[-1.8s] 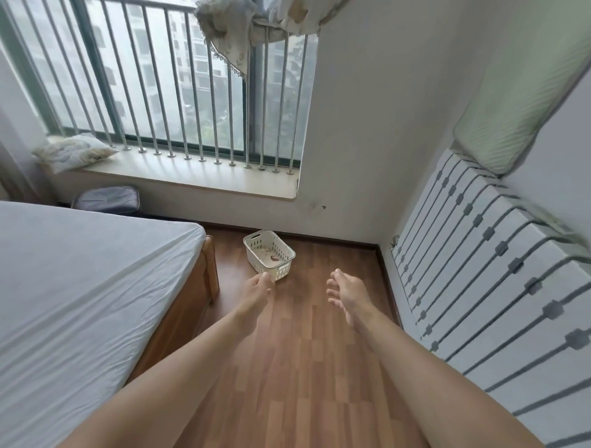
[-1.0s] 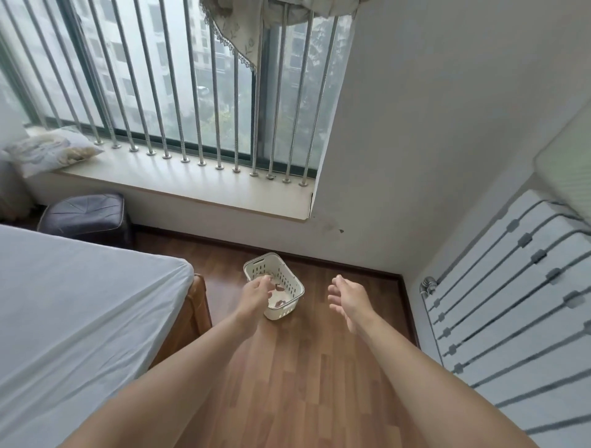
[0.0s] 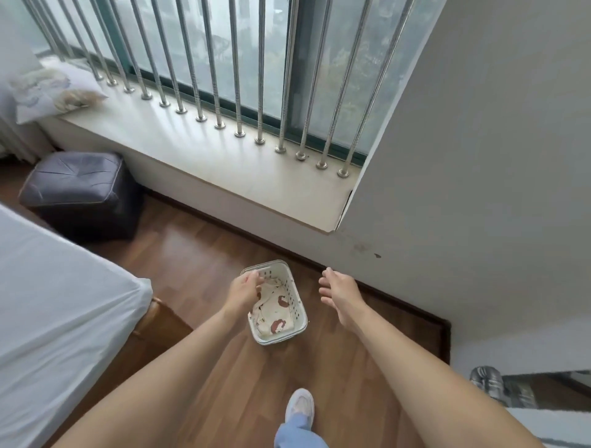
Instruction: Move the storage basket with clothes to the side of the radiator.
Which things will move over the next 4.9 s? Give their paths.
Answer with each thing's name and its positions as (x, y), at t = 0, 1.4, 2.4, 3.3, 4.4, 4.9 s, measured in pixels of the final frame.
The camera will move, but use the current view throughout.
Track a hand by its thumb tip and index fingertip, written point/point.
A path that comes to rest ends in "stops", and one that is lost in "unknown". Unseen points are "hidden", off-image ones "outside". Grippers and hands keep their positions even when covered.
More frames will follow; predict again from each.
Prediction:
white storage basket with cream patterned clothes: (274, 303) (271, 305) (251, 246) (172, 226) outside outside
left hand: (257, 272)/(266, 275) (257, 327)/(256, 316) (225, 278)/(224, 261) (126, 281)/(125, 255) outside unknown
right hand: (328, 270)/(320, 274) (303, 320)/(299, 312) (301, 260)/(299, 243) (240, 237)/(226, 216) (76, 373)/(31, 360) outside

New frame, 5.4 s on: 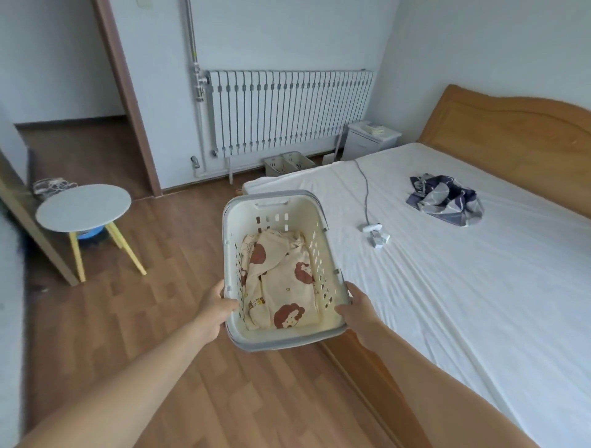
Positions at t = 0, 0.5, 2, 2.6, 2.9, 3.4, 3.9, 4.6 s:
white storage basket with cream patterned clothes: (282, 271) (218, 239) (166, 140) (194, 122) (202, 115) (209, 110) (220, 104) (260, 106)
left hand: (235, 310)/(238, 285) (181, 275)/(179, 256) (141, 150)/(143, 144) (175, 130)/(177, 124) (185, 123)/(187, 118) (193, 114)/(196, 112) (204, 107)/(207, 103) (246, 107)/(249, 105)
right hand: (338, 308)/(339, 284) (271, 261)/(266, 243) (199, 154)/(201, 146) (220, 134)/(219, 128) (227, 126)/(225, 120) (230, 118)/(230, 115) (236, 114)/(238, 112) (273, 113)/(275, 112)

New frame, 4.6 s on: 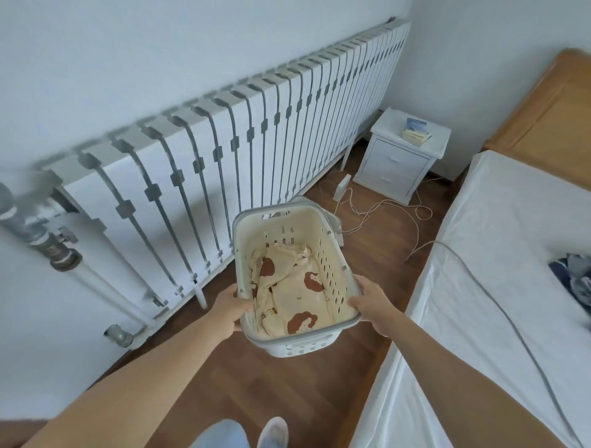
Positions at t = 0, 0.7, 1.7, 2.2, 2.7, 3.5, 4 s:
white storage basket with cream patterned clothes: (292, 277) (292, 215) (281, 248) (268, 268) (266, 271) stops
left hand: (253, 313)/(257, 290) (265, 253)/(266, 241) (282, 296)/(271, 295) (266, 310)/(257, 307) (268, 310)/(260, 310) (264, 308)/(257, 308) (264, 304)/(252, 307)
right hand: (347, 301)/(342, 279) (337, 239)/(329, 228) (312, 256)/(301, 250) (294, 279)/(294, 279) (293, 283)/(292, 283) (291, 283)/(289, 282) (293, 281)/(295, 281)

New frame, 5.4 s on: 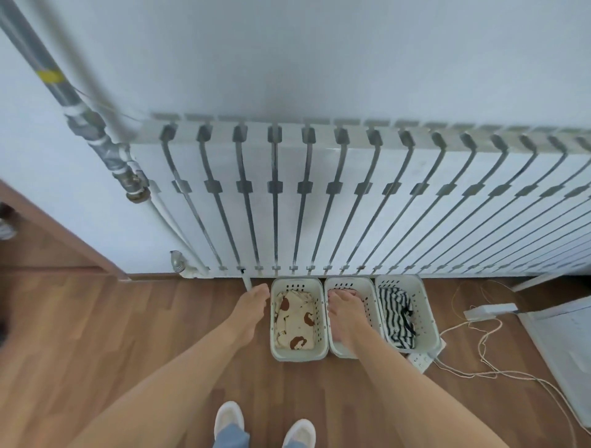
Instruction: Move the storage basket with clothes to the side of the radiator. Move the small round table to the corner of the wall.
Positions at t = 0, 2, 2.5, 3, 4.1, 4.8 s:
left hand: (269, 294)/(266, 294) outside outside outside outside outside
right hand: (329, 298)/(325, 299) outside outside outside outside outside

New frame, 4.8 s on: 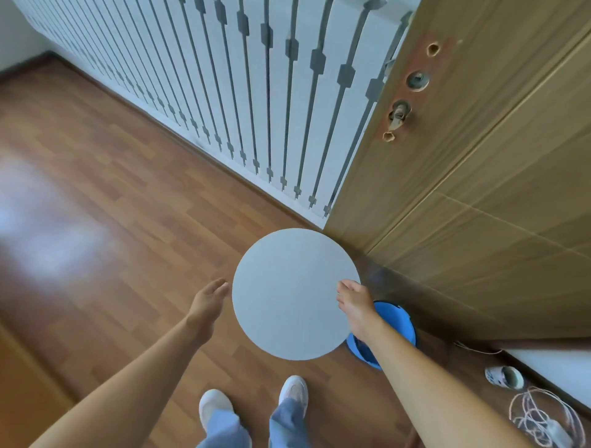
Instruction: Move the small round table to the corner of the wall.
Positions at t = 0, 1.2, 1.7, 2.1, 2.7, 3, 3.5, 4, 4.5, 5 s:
small round white table with yellow legs: (296, 294) (288, 302) (242, 287) (169, 258) (31, 245) outside outside outside outside outside
left hand: (229, 284)/(231, 280) (227, 301)/(227, 290) (159, 296)/(160, 280) (51, 279)/(57, 261) outside outside outside outside outside outside
right hand: (337, 288)/(334, 298) (345, 303)/(344, 302) (313, 276)/(311, 271) (257, 227)/(254, 222) (138, 182)/(142, 185) (102, 153)/(109, 161) (63, 83)/(76, 95) (20, 41)/(25, 53) outside outside

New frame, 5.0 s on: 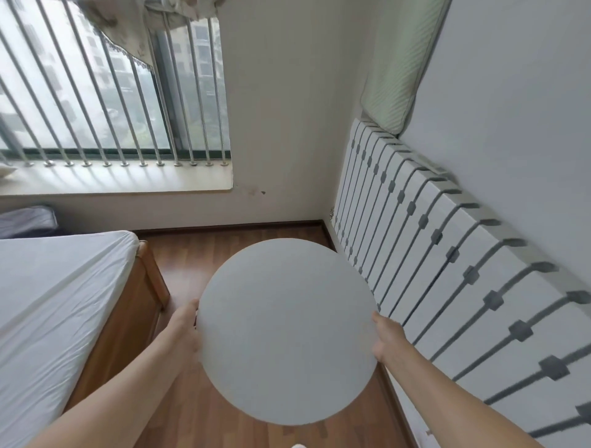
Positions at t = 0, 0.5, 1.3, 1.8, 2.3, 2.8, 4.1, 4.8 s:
small round white table with yellow legs: (288, 331) (299, 265) (271, 198) (277, 179) (286, 165) (290, 162) (302, 189) (307, 191)
left hand: (208, 299)/(216, 305) (228, 243)/(237, 246) (222, 179)/(229, 179) (236, 163)/(243, 163) (249, 152)/(257, 152) (260, 149)/(263, 149) (283, 174)/(287, 176) (289, 176)/(292, 179)
right hand: (366, 314)/(363, 319) (359, 247)/(357, 255) (319, 193)/(318, 201) (317, 176)/(316, 184) (321, 165)/(319, 167) (325, 167)/(320, 169) (326, 198)/(326, 201) (330, 199)/(331, 203)

